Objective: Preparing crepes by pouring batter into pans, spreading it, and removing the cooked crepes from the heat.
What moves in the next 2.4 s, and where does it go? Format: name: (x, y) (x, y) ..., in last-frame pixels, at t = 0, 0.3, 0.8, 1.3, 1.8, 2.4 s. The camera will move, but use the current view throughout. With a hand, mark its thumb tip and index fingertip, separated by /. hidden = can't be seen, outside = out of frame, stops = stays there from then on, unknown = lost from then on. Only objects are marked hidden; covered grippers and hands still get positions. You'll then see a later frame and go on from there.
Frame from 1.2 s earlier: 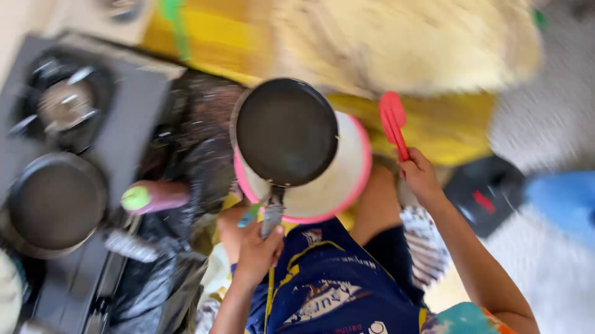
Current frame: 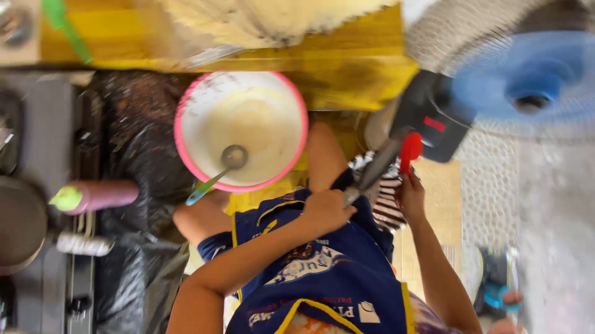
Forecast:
small black frying pan with wrapped handle: (383, 160) (337, 134) outside outside outside outside
small black frying pan with wrapped handle: (13, 225) (13, 225) (13, 225) outside (80, 121) (229, 96)
red spatula: (409, 151) (429, 174) (128, 217) (32, 198) (206, 139) (307, 166)
left hand: (354, 205)/(337, 202) (323, 203)/(311, 203) outside (93, 326)/(114, 329) (44, 264)/(70, 256) (263, 201)/(263, 194)
right hand: (405, 176)/(404, 175) (420, 194)/(419, 195) (131, 235)/(132, 222) (38, 228)/(51, 224) (207, 167)/(195, 163) (299, 190)/(293, 186)

